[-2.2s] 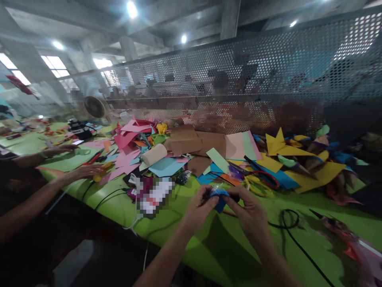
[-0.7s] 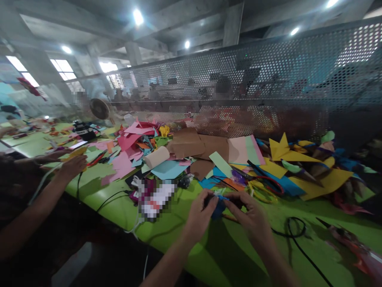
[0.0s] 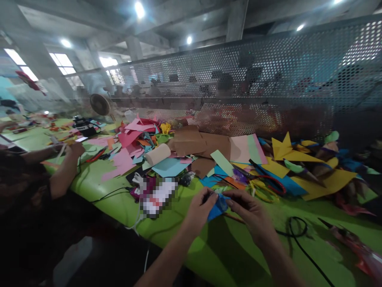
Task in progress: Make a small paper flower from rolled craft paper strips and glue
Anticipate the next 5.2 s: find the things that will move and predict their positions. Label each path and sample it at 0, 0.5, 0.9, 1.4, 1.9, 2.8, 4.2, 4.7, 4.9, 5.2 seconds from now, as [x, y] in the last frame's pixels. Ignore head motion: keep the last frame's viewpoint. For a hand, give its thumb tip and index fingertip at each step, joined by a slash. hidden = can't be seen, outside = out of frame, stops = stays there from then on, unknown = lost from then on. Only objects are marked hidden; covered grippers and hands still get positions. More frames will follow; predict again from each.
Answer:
small plastic bag of blue beads: [218, 205] [215, 203] [214, 202] [202, 191] [201, 183] [194, 177] stops
small blue bead: hidden hidden hidden [234, 192] [236, 192] [228, 198] [216, 188] [215, 190] stops
left hand: [218, 193]/[215, 200] [216, 190]/[212, 199] [215, 190]/[211, 198] [202, 181]/[201, 188] [206, 182]/[206, 175] [227, 197]/[228, 198] [220, 190]/[218, 190] [215, 186]/[213, 199] [218, 189]/[222, 192] [221, 191]/[217, 192]
right hand: [227, 200]/[225, 195] [229, 196]/[229, 198] [234, 194]/[233, 193] [242, 192]/[241, 190] [238, 193]/[238, 190] [229, 199]/[232, 196] stops

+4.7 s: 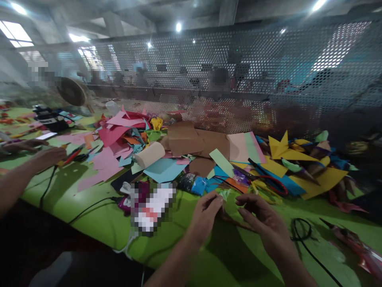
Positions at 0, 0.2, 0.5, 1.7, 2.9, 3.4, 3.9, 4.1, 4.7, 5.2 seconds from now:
small blue bead: [223, 199] [222, 200] [221, 201] hidden hidden hidden [208, 188] hidden hidden hidden
left hand: [225, 195]/[223, 210] [228, 199]/[231, 201] [233, 202]/[225, 200] [222, 190]/[220, 197] [223, 193]/[216, 196] [223, 193]/[215, 196] [217, 187]/[217, 197] [222, 192]/[217, 194] [217, 187]/[217, 194] [211, 185]/[214, 200]

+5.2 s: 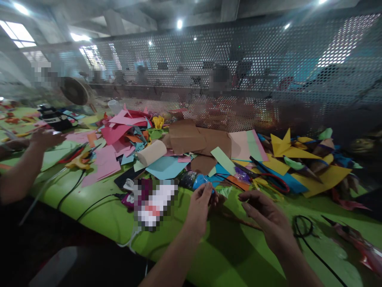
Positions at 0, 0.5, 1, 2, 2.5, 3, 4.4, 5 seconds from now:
brown paper cone with green swirl top: [222, 195] [222, 195] [222, 195] [222, 195] [222, 195] [227, 195] [239, 205] [240, 204]
left hand: [212, 181]/[215, 197] [222, 187]/[219, 190] [224, 190]/[221, 188] [238, 202]/[229, 192] [222, 203]/[216, 187] [223, 205]/[224, 189] [243, 219]/[240, 197] [246, 220]/[242, 198]
right hand: [244, 202]/[242, 199] [244, 203]/[242, 199] [243, 203]/[242, 199] [234, 207]/[233, 206] [251, 195]/[249, 189] [256, 192]/[253, 186] [259, 192]/[254, 185] [258, 192]/[251, 187]

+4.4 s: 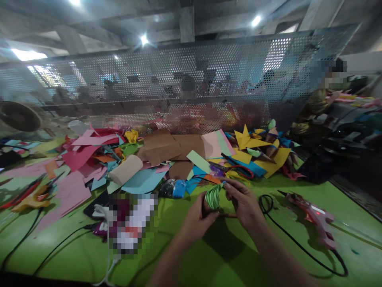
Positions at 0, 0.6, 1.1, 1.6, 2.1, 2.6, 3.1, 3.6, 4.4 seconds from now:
left hand: [218, 212]/[213, 193] [219, 212]/[215, 194] [218, 211]/[211, 190] [209, 214]/[210, 190] [217, 213]/[210, 190] [223, 218]/[216, 194] [219, 214]/[212, 191] [221, 215]/[213, 192] [222, 216]/[216, 194]

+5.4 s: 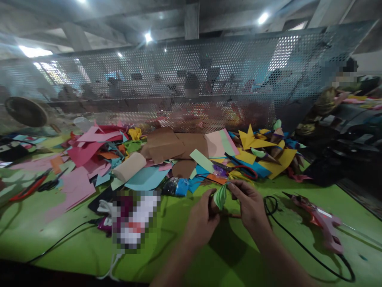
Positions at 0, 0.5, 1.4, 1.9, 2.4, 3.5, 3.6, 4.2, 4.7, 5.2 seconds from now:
brown paper cone with green swirl top: [218, 199] [218, 200] [202, 191] [208, 187] stops
left hand: [215, 216]/[216, 191] [226, 217]/[217, 193] [203, 195]/[202, 182] [215, 204]/[219, 191] [219, 206]/[222, 190] [219, 207]/[222, 189] [219, 208]/[222, 190] [216, 205]/[221, 193] [215, 204]/[220, 193] [208, 200]/[217, 194]
right hand: [229, 184]/[228, 184] [230, 184]/[227, 180] [232, 181]/[230, 179] [221, 192]/[221, 190] [225, 190]/[222, 192] [226, 189]/[222, 190] [225, 190]/[222, 190] [223, 191]/[220, 192] stops

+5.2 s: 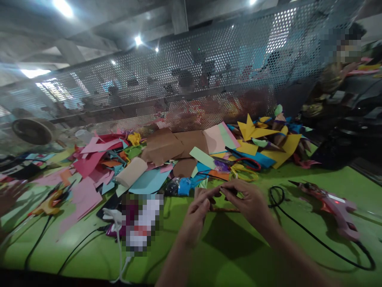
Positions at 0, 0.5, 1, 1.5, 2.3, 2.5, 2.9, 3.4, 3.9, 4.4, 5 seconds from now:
left hand: [208, 198]/[218, 190] [211, 199]/[219, 191] [211, 199]/[219, 192] [213, 201]/[220, 193] [208, 198]/[221, 189] [208, 197]/[221, 189] [209, 198]/[221, 192] [208, 197]/[220, 192] [188, 188]/[190, 184] [186, 186]/[184, 182] [187, 189]/[179, 181]
right hand: [222, 189]/[219, 191] [224, 189]/[219, 192] [222, 190]/[217, 191] [223, 190]/[218, 191] [226, 186]/[224, 191] [226, 186]/[225, 189] [225, 186]/[224, 190] [226, 184]/[225, 187] [233, 182]/[228, 185] [235, 176]/[231, 182] [229, 180]/[226, 180]

